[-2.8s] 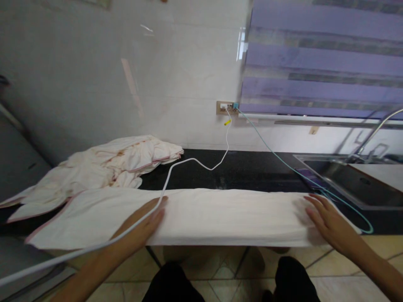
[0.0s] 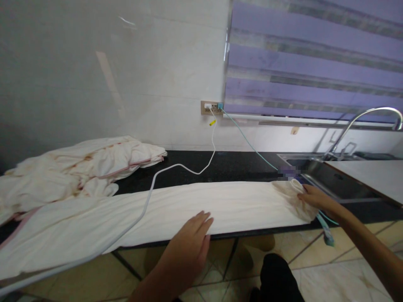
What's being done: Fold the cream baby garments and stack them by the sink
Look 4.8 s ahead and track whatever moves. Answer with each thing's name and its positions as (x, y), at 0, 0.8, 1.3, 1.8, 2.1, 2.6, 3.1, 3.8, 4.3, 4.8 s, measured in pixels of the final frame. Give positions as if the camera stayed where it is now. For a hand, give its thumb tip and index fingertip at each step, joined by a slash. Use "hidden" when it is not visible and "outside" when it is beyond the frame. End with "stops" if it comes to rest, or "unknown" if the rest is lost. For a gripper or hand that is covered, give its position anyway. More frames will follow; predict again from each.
cream baby garment with pink trim: hidden (194, 211) (187, 213) (178, 214) (174, 213) (170, 213) stops
left hand: (206, 235)/(214, 219) (275, 209)/(264, 194) (270, 208)/(265, 189) unknown

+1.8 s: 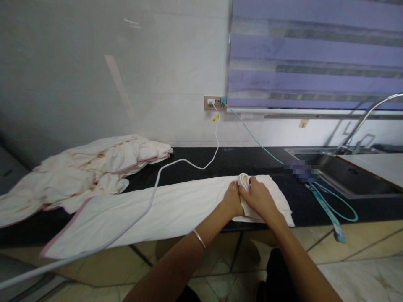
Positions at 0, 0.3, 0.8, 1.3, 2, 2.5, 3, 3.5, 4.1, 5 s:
cream baby garment with pink trim: (183, 208) (179, 207) (175, 207) (174, 205) (174, 205) (174, 205) (174, 205) (183, 206) (195, 206) (210, 206)
right hand: (241, 187)/(246, 187) (237, 188)/(242, 180) (234, 189)/(233, 179) (250, 197)/(251, 183) (249, 197)/(250, 181) (226, 211)/(231, 190) (279, 193)/(290, 200) (270, 187)/(279, 194) (287, 172)/(288, 177) (267, 159)/(269, 163)

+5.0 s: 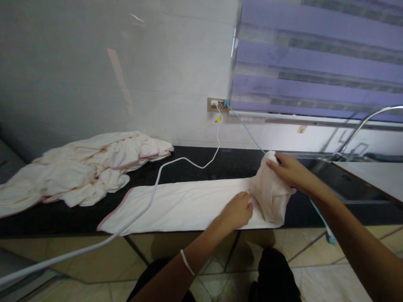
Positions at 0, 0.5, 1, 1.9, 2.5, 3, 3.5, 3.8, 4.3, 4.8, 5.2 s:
cream baby garment with pink trim: (211, 204) (191, 205) (189, 209) (206, 206) (200, 202) (210, 203) (207, 204) (209, 205) (208, 205) (220, 205) (239, 205)
right hand: (267, 162)/(269, 166) (219, 182)/(220, 181) (200, 207)/(208, 183) (246, 195)/(250, 199) (263, 196)/(267, 197) (264, 196)/(267, 197) (264, 197)/(266, 198) (264, 198)/(266, 198) (254, 193)/(263, 186) (232, 201)/(233, 189) (234, 203)/(234, 189)

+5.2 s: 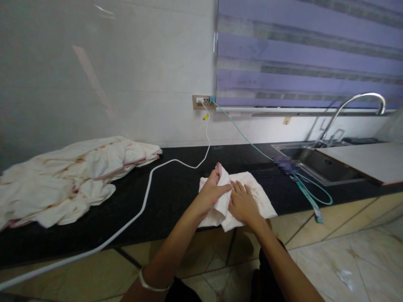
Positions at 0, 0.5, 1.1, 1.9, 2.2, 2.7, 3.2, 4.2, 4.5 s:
cream baby garment with pink trim: (233, 200) (240, 196) (245, 193) (239, 200) (237, 199) (238, 201) (227, 192) (228, 188) (237, 174)
left hand: (234, 184)/(228, 173) (263, 174)/(258, 156) (273, 188)/(273, 187) (224, 191)/(216, 179) (212, 188)/(208, 181) (219, 189)/(207, 195) (211, 180)/(206, 179) (210, 178)/(210, 172) (221, 166)/(220, 160)
right hand: (228, 198)/(227, 185) (252, 182)/(243, 179) (275, 178)/(277, 171) (249, 185)/(251, 176) (254, 184)/(257, 183) (250, 190)/(256, 185) (239, 181)/(239, 174) (240, 175)/(240, 172) (247, 164)/(247, 161)

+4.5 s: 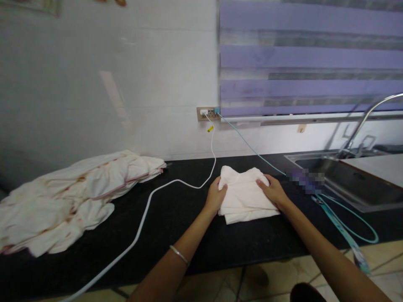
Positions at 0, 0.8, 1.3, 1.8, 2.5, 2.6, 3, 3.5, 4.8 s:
cream baby garment with pink trim: (246, 195) (257, 162) stops
left hand: (227, 185)/(226, 176) (245, 159)/(243, 152) (238, 159)/(236, 153) (212, 188)/(213, 191) (198, 200)/(198, 202) (198, 200)/(198, 202) (198, 200)/(198, 202) (199, 199)/(198, 203) (184, 186)/(184, 183)
right hand: (257, 181)/(258, 177) (265, 157)/(267, 156) (257, 151)/(263, 146) (228, 186)/(227, 187) (218, 197)/(218, 200) (219, 197)/(219, 199) stops

